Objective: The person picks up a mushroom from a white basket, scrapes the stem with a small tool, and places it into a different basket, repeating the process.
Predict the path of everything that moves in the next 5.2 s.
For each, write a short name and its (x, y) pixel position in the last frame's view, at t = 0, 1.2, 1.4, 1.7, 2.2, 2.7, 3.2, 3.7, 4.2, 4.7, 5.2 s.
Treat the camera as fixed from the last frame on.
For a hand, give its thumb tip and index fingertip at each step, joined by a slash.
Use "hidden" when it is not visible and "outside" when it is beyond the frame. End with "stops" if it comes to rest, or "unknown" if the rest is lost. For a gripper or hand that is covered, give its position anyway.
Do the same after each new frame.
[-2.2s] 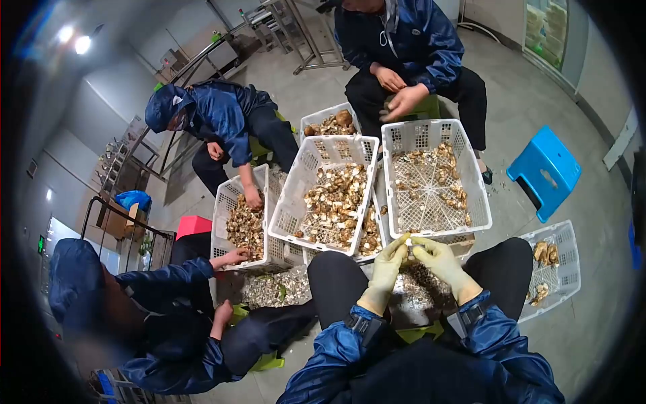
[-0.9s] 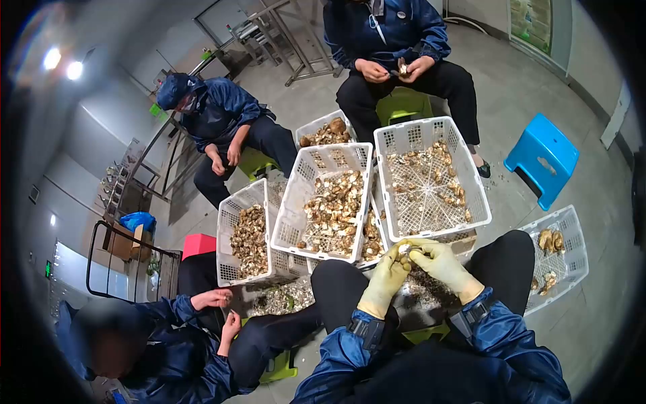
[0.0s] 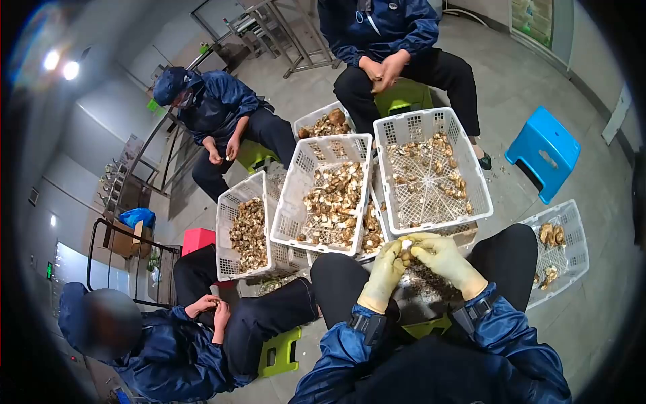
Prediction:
small metal scraper: (414, 246) (421, 241) (436, 225) (438, 224) (467, 211) (481, 199) (469, 209) (457, 214) (469, 204) (468, 210) (478, 211)
pale mushroom piece: hidden hidden hidden hidden hidden (461, 182) (449, 173) (369, 181) hidden hidden hidden
few tan mushrooms: hidden hidden hidden hidden hidden hidden hidden hidden (463, 183) (464, 215) (456, 190)
left hand: (398, 244)/(405, 239) (401, 243)/(407, 233) (391, 241)/(396, 229) (336, 221)/(355, 212) (444, 179)/(445, 174) (456, 182)/(462, 174) (443, 171)/(450, 167) (374, 178)/(379, 173) (464, 184)/(462, 176) (460, 219)/(460, 213) (457, 194)/(458, 188)
right hand: (415, 248)/(412, 243) (424, 242)/(418, 238) (434, 228)/(429, 224) (441, 226)/(435, 224) (466, 214)/(459, 208) (480, 199)/(473, 197) (468, 211)/(461, 210) (457, 218)/(452, 219) (468, 204)/(462, 204) (466, 213)/(461, 212) (477, 213)/(472, 208)

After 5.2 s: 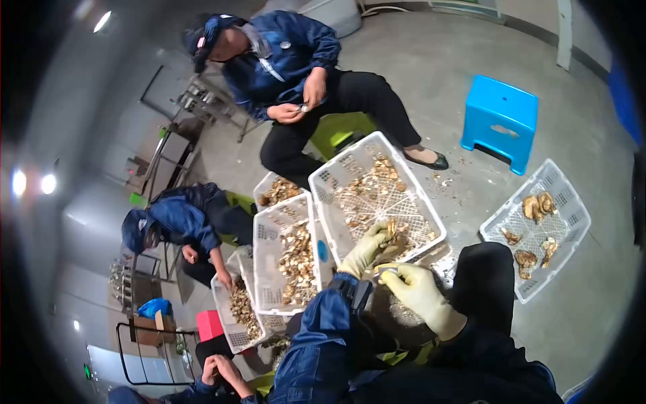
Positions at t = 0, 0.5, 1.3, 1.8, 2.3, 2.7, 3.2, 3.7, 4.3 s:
small metal scraper: (389, 272) (363, 308) (356, 314) (363, 304) (354, 310) stops
few tan mushrooms: (391, 231) (356, 304) (347, 315) (351, 309) (346, 311) (351, 309) (353, 312) (353, 313) (352, 318)
left hand: (391, 236)/(393, 227) (357, 314)/(354, 296) (349, 318)/(344, 300) (353, 312)/(346, 295) (349, 314)/(343, 298) (349, 311)/(346, 298) (345, 311)/(348, 300) (345, 311)/(350, 301) (343, 311)/(354, 306)
right hand: (386, 276)/(383, 269) (362, 310)/(358, 300) (354, 319)/(352, 311) (360, 308)/(362, 303) (354, 314)/(351, 309) stops

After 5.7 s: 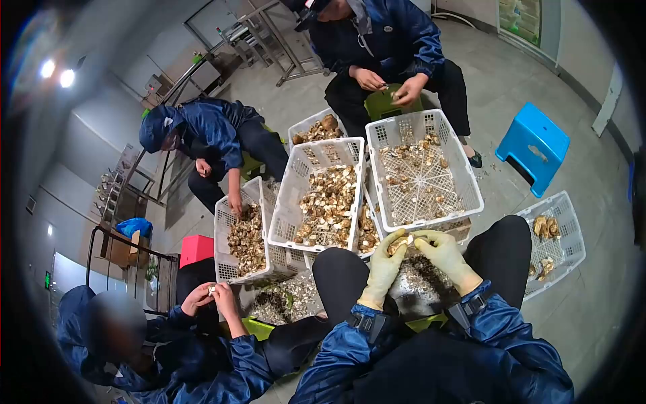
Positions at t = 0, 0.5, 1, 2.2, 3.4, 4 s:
small metal scraper: (418, 239) (420, 238) (416, 241) (426, 237) (448, 204) (435, 224)
left hand: (405, 246)/(403, 231) (398, 242)/(402, 234) (396, 241)/(404, 243) (400, 244)/(402, 238) (443, 195)/(442, 192) (406, 214)/(407, 207)
right hand: (416, 242)/(414, 238) (418, 242)/(416, 241) (416, 244)/(414, 241) (425, 242)/(423, 238) (449, 206)/(446, 206) (433, 229)/(430, 224)

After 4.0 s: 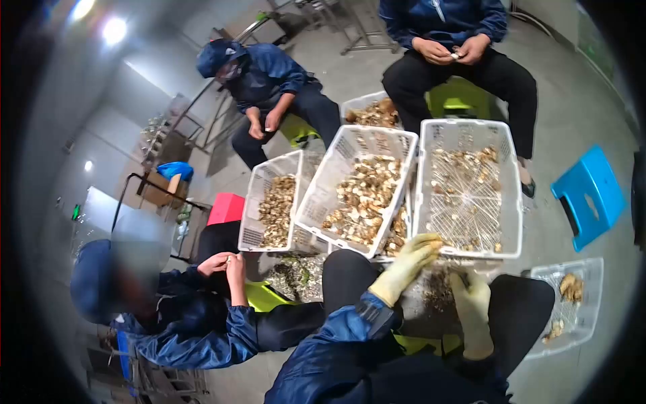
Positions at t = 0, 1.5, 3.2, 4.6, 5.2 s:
small metal scraper: (457, 272) (436, 281) stops
tan mushroom with white stem: (435, 244) (422, 282) stops
left hand: (434, 245)/(438, 235) (416, 280)/(425, 273) (415, 282)/(424, 266) (417, 278)/(423, 278) (413, 275)/(425, 272)
right hand: (453, 278)/(453, 269) (433, 282)/(429, 281) (431, 280)/(428, 269) (432, 283)/(427, 276) (433, 282)/(430, 277)

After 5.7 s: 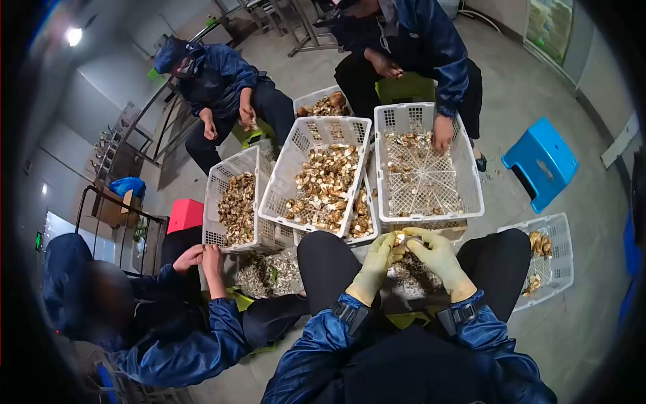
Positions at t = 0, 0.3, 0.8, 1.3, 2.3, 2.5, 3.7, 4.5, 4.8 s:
small metal scraper: (412, 239) (410, 248) (422, 234) (421, 238) (442, 215) (444, 212) (449, 215) (422, 236) (415, 240)
handful of brown mushrooms: hidden hidden hidden hidden (457, 205) (452, 207) (431, 195) (385, 242) (381, 243)
left hand: (391, 235)/(400, 234) (391, 233)/(400, 230) (392, 232)/(404, 232) (309, 204)/(329, 195) (446, 208)/(444, 208) (441, 210)/(440, 210) (428, 189)/(432, 188) (373, 231)/(387, 225) (367, 231)/(381, 225)
right hand: (412, 242)/(409, 237) (409, 254)/(407, 249) (421, 237)/(419, 232) (417, 241)/(418, 238) (441, 217)/(441, 217) (446, 215)/(446, 216) (449, 219)/(448, 212) (422, 239)/(420, 232) (415, 244)/(412, 237)

